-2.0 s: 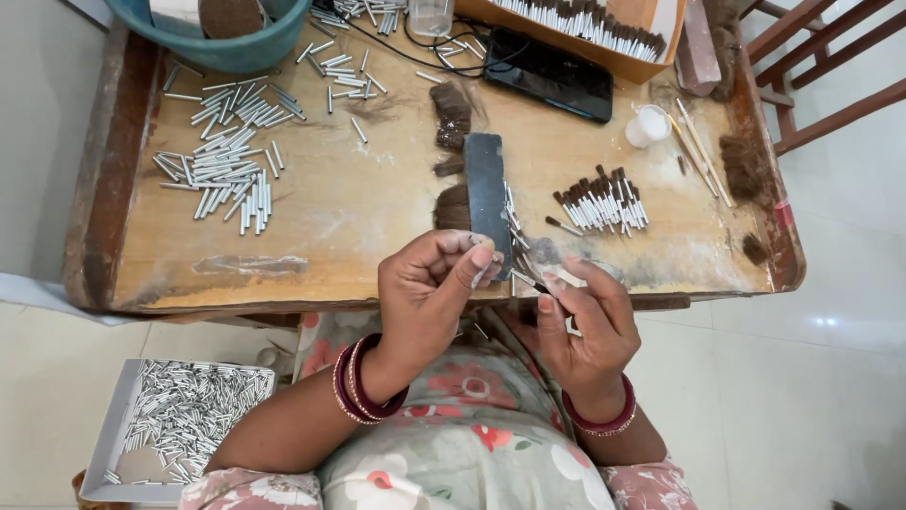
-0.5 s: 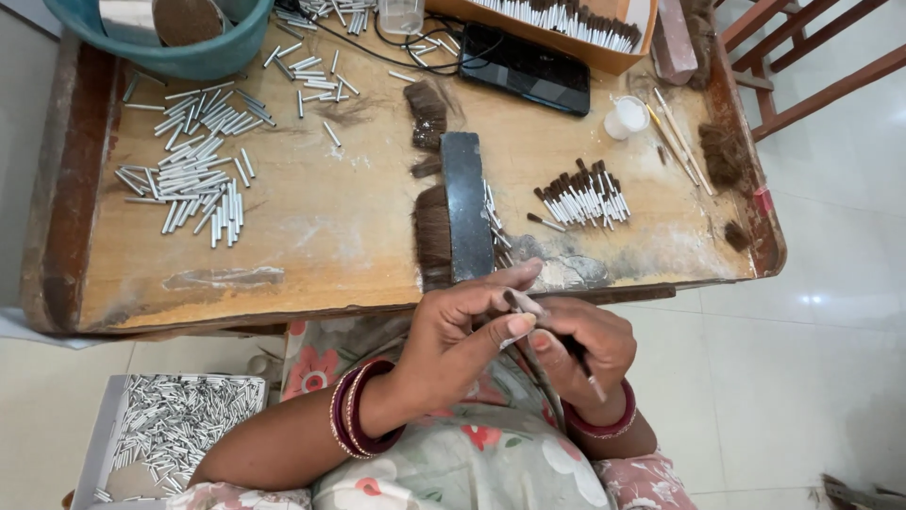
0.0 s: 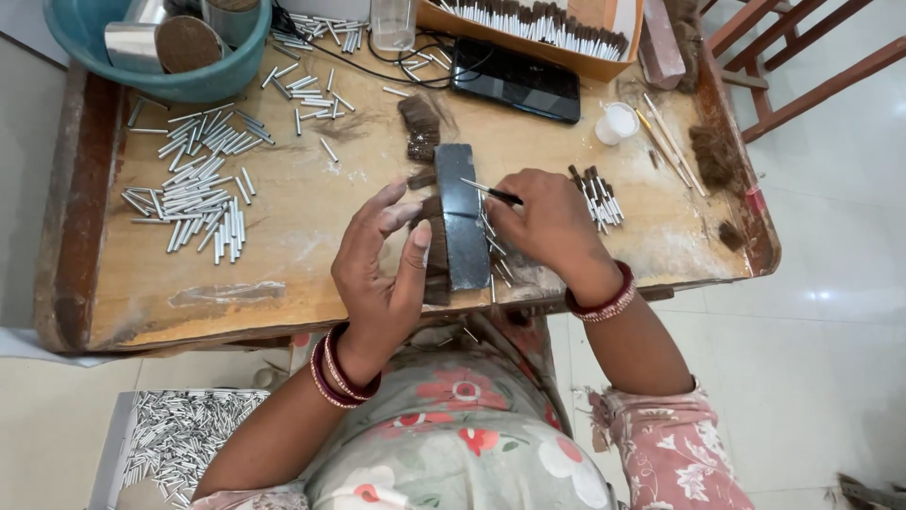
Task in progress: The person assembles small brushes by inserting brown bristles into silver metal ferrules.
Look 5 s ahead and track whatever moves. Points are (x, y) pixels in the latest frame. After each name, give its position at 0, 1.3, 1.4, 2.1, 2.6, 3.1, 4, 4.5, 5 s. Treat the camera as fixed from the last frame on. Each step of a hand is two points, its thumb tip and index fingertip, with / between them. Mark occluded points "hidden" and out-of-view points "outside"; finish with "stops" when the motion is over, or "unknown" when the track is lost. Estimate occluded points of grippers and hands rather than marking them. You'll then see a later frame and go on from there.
black-handled metal pushing tool: (507, 197) (514, 300) (513, 300) (583, 374) (573, 347) (491, 184) (517, 295) (511, 293) (583, 366)
silver ferrule with brown bristles: hidden (466, 275) (467, 275) (506, 331) (519, 316) hidden hidden hidden hidden
silver ferrule with brown bristles: hidden hidden hidden hidden hidden hidden (454, 261) (463, 271) (504, 326)
left hand: (419, 229)/(414, 210) (465, 277)/(464, 282) (469, 280)/(465, 287) (486, 316)/(495, 320) (512, 330)/(524, 325) (411, 226)/(402, 205) (446, 265)/(455, 259) (464, 275)/(462, 275) (487, 314)/(489, 316)
right hand: (491, 201)/(500, 196) (516, 301)/(523, 290) (513, 302)/(520, 293) (520, 343)/(528, 331) (528, 338)/(531, 314) (481, 199)/(484, 194) (514, 299)/(510, 266) (510, 293)/(520, 284) (519, 338)/(527, 326)

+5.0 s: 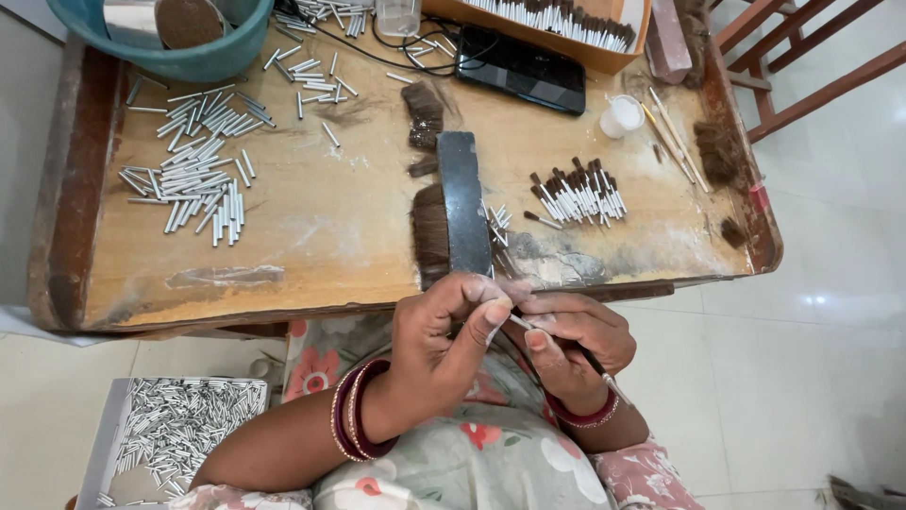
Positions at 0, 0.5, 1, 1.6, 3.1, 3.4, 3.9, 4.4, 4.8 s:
black-handled metal pushing tool: (595, 364) (564, 339) (528, 217) (533, 220) (561, 264) (533, 281) (524, 287) (571, 347) (590, 366)
silver ferrule with brown bristles: hidden hidden hidden hidden (515, 247) (478, 245) (481, 261) (520, 311) (516, 322)
left hand: (502, 307)/(503, 309) (514, 318)/(528, 309) (428, 217)/(423, 200) (429, 213)/(426, 204) (507, 269)/(507, 254) (468, 244)/(471, 240) (472, 260)/(469, 262) (515, 311)/(505, 304) (496, 303)/(503, 308)
right hand: (530, 333)/(538, 322) (524, 336)/(527, 315) (526, 219)/(513, 204) (520, 226)/(521, 219) (517, 278)/(533, 249) (533, 282)/(539, 267) (523, 287)/(530, 278) (523, 323)/(531, 309) (527, 331)/(535, 319)

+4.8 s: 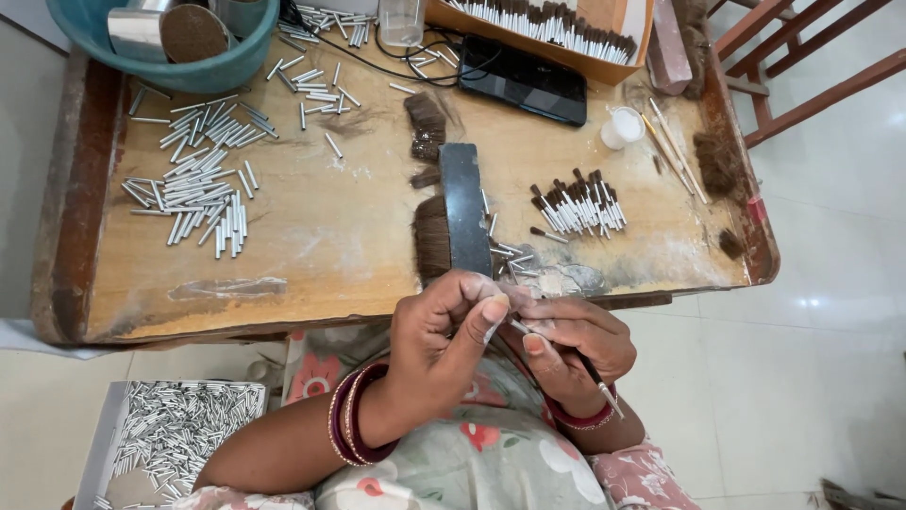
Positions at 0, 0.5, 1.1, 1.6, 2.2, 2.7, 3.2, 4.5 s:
black-handled metal pushing tool: (590, 370) (574, 309) (513, 220) (561, 293) (523, 295) (514, 292) (553, 321) (580, 361)
silver ferrule with brown bristles: (517, 326) (527, 290) hidden hidden hidden hidden hidden hidden
silver ferrule with brown bristles: hidden hidden hidden (501, 270) (482, 268) (473, 265) (467, 263) (509, 322)
left hand: (496, 307)/(503, 312) (513, 299)/(511, 271) (431, 229)/(428, 213) (494, 281)/(494, 267) (478, 267)/(480, 274) (472, 263)/(470, 273) (466, 270)/(475, 265) (479, 299)/(486, 305)
right hand: (527, 335)/(535, 323) (542, 293)/(547, 283) (507, 229)/(510, 218) (530, 308)/(547, 253) (524, 295)/(534, 290) (519, 292)/(524, 284) (521, 322)/(533, 294) (521, 336)/(530, 330)

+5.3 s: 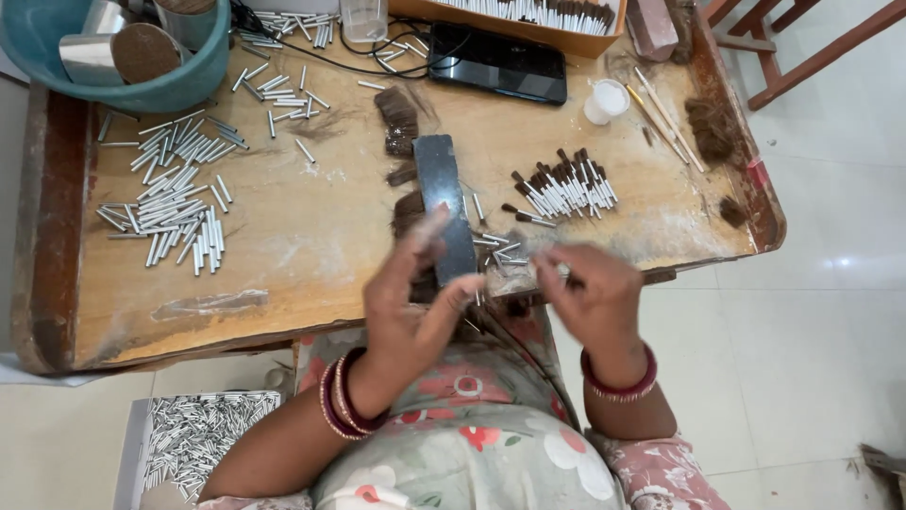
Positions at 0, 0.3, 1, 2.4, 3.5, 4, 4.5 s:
black-handled metal pushing tool: (573, 280) (520, 215) (552, 330) (558, 343) (579, 234) (488, 170) (491, 190)
silver ferrule with brown bristles: hidden hidden (495, 294) (498, 311) (556, 219) hidden hidden
left hand: (476, 278)/(445, 218) (415, 230)/(405, 207) (485, 297)/(490, 296) (493, 314)/(487, 299) (442, 242)/(421, 196) (405, 227)/(400, 212) (408, 224)/(405, 205)
right hand: (537, 258)/(543, 250) (497, 217)/(503, 209) (496, 310)/(508, 301) (504, 321)/(512, 303) (550, 218)/(556, 211) (483, 201)/(493, 196) (500, 200)/(503, 186)

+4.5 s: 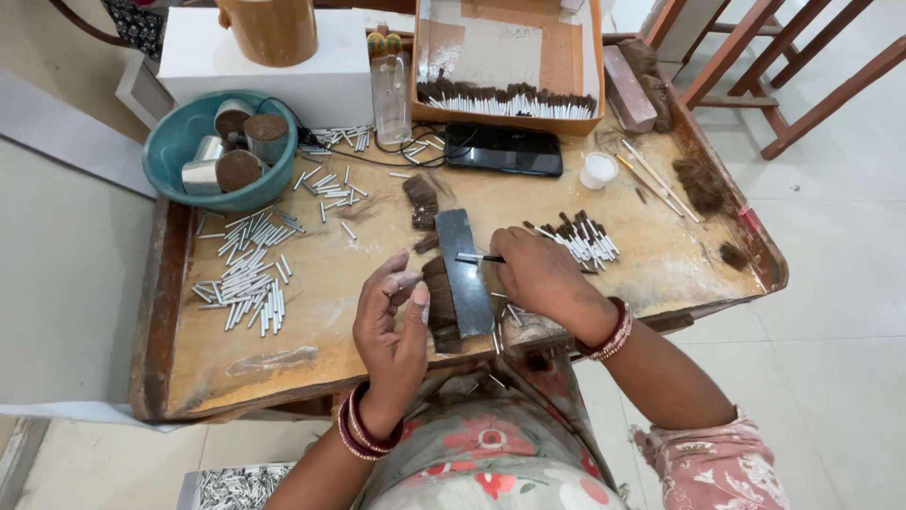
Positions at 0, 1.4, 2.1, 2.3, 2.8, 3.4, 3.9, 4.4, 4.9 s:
black-handled metal pushing tool: (493, 258) (681, 82) (673, 65) (678, 60) (579, 206) (665, 62) (578, 266) (477, 334) (511, 350)
silver ferrule with brown bristles: hidden (376, 291) (389, 285) (389, 287) (393, 284) (388, 289) (393, 289) (434, 316) (430, 325)
left hand: (420, 292)/(417, 277) (386, 291)/(382, 286) (395, 284)/(391, 290) (397, 284)/(392, 290) (396, 283)/(396, 284) (386, 289)/(387, 286) (392, 289)/(391, 287) (422, 315)/(429, 312) (437, 334)/(439, 335)
right hand: (501, 265)/(503, 254) (644, 96)/(723, 41) (637, 76)/(698, 30) (656, 50)/(677, 40) (585, 217)/(564, 215) (673, 69)/(722, 19) (558, 258)/(550, 242) (494, 340)/(488, 325) (491, 356)/(495, 332)

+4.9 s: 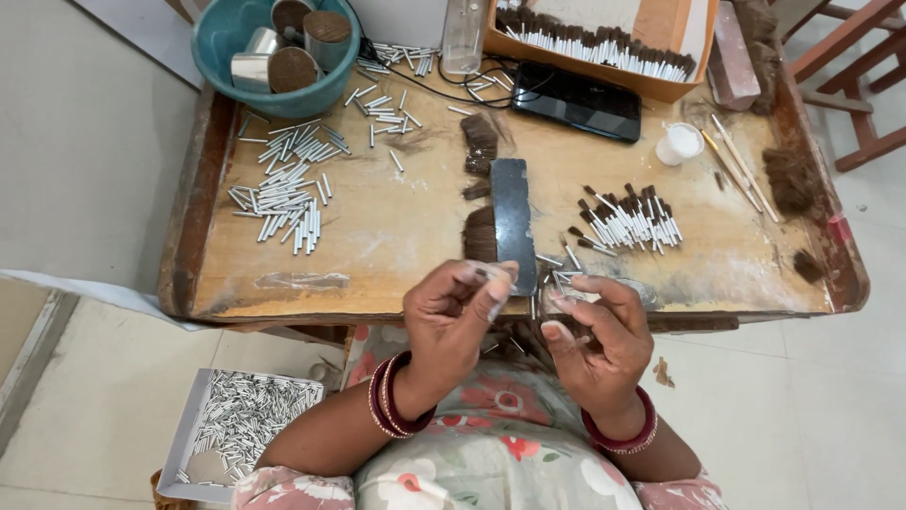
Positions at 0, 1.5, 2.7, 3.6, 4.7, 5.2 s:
black-handled metal pushing tool: (573, 320) (652, 283) (566, 304) (625, 380) (572, 260) (617, 303)
silver ferrule with brown bristles: (495, 276) (624, 254) hidden hidden hidden hidden
silver ferrule with brown bristles: hidden hidden (518, 275) (553, 332) hidden hidden
left hand: (502, 287)/(502, 289) (498, 260)/(491, 228) (509, 275)/(511, 270) (537, 316)/(539, 321) (485, 252)/(479, 236) (541, 284)/(547, 268)
right hand: (549, 321)/(560, 298) (623, 255)/(627, 246) (573, 311)/(579, 297) (565, 348)/(569, 334) (567, 262)/(573, 257) (573, 288)/(595, 285)

